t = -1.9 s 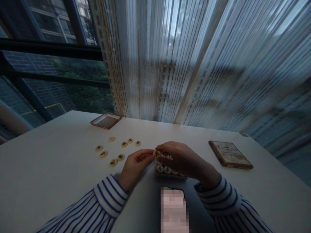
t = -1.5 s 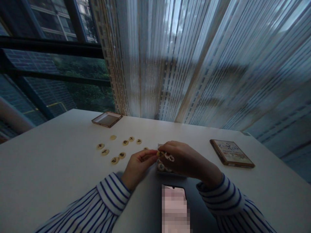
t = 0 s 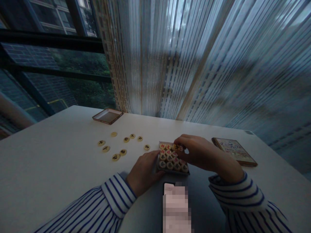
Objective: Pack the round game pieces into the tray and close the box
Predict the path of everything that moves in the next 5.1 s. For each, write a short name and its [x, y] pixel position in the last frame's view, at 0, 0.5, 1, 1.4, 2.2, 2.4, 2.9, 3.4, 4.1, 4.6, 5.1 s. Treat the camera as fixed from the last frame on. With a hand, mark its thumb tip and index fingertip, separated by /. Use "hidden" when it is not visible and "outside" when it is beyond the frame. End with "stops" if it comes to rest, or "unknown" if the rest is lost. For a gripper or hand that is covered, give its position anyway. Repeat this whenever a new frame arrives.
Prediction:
round wooden chess piece: [179, 148] [179, 150] [179, 152] [178, 153] [176, 156] stops
right hand: [179, 152]/[175, 148] [179, 154]/[175, 150] [178, 155]/[176, 153] [180, 156]/[179, 156] [180, 160]/[176, 161] [180, 160]/[176, 161] [180, 161]/[175, 161] [182, 159]/[177, 160] stops

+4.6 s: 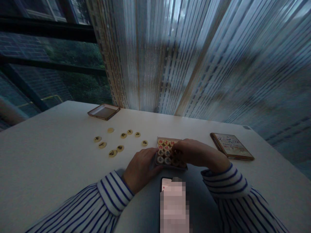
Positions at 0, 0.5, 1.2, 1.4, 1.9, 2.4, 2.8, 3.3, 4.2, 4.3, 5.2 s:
round wooden chess piece: [102, 144] [102, 144] [102, 144] [102, 144] [102, 144] [102, 144] [102, 144] [102, 144] [101, 142] [99, 142] [123, 152]
left hand: [161, 166]/[161, 151] [160, 166]/[161, 151] [161, 167]/[160, 150] [162, 164]/[159, 149] [152, 157]/[153, 158] [139, 165]/[140, 165] [107, 152]/[106, 154] [105, 147]/[100, 143] [104, 145]/[107, 137] [102, 144]/[105, 136] [126, 158]/[130, 144]
right hand: [181, 154]/[174, 155] [180, 154]/[175, 154] [179, 145]/[181, 150] [178, 144]/[181, 149] [175, 140]/[175, 142] [160, 145]/[158, 148] [136, 155]/[139, 153] [117, 150]/[120, 148] [119, 151]/[120, 149] [119, 151]/[120, 149] [130, 156]/[126, 151]

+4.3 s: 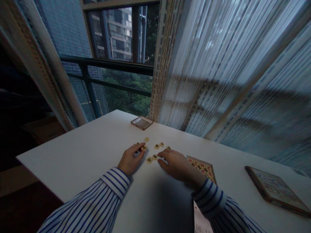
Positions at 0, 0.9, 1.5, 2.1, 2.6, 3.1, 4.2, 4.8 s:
round wooden chess piece: [143, 148] [166, 162] [184, 165] [206, 159] [203, 164] [204, 166] [216, 170] [216, 175]
left hand: [145, 150]/[147, 144] [168, 168]/[168, 156] [185, 171]/[184, 160] [207, 164]/[205, 152] [199, 165]/[198, 159] [202, 168]/[198, 164] [192, 166]/[193, 165] [191, 167]/[191, 166]
right hand: [159, 160]/[157, 158] [171, 166]/[166, 161] [187, 171]/[185, 165] [210, 166]/[208, 161] [208, 171]/[203, 161] [207, 174]/[201, 164] [217, 175]/[214, 169] [217, 179]/[213, 175]

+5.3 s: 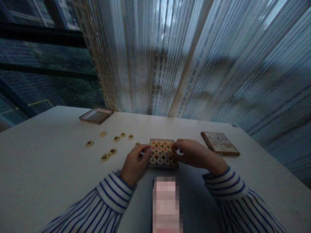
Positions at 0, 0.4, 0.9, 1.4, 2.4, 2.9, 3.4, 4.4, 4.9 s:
right hand: [174, 154]/[174, 153] [173, 155]/[174, 155] [173, 155]/[174, 155] [173, 155]/[173, 154] [177, 154]/[174, 156] [175, 154]/[173, 154] [176, 155]/[171, 155] [172, 154]/[166, 152] [167, 156]/[160, 152]

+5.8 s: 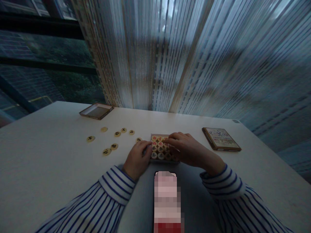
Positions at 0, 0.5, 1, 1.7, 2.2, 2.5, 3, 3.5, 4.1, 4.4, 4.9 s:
round wooden chess piece: [104, 129] [104, 129] [104, 129] [104, 129] [104, 129] [104, 129] [104, 129] [104, 129] [106, 131] [103, 130] [94, 130]
left hand: [151, 147]/[154, 144] [149, 150]/[150, 144] [150, 159]/[149, 147] [148, 157]/[148, 152] [132, 163]/[135, 158] [110, 152]/[114, 152] [92, 138]/[91, 134] [94, 141]/[95, 135] [94, 139]/[94, 133] [92, 138]/[92, 132] [88, 131]/[94, 131]
right hand: [171, 149]/[165, 144] [178, 160]/[175, 147] [177, 161]/[174, 148] [180, 157]/[177, 147] [180, 153]/[178, 145] [163, 151]/[159, 147] [130, 140]/[128, 140] [107, 131]/[109, 130] [105, 132]/[105, 131] [103, 133]/[99, 129] [94, 134]/[90, 130]

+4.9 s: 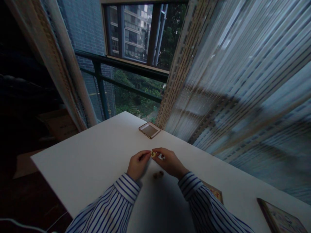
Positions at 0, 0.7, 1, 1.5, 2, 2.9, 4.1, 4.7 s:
round wooden chess piece: [154, 154] [155, 157] [160, 165] [183, 183] [203, 189] [210, 195] [224, 202] [223, 201]
left hand: [150, 154]/[151, 152] [152, 159]/[153, 156] [156, 166]/[156, 163] [181, 185]/[181, 180] [201, 187]/[199, 184] [209, 196]/[205, 189] [199, 191]/[197, 189] [199, 191]/[197, 189]
right hand: [154, 158]/[151, 152] [157, 163]/[154, 157] [159, 171]/[158, 164] [184, 185]/[183, 185] [206, 189]/[200, 187] [209, 201]/[205, 189] [222, 204]/[219, 199] [221, 205]/[219, 201]

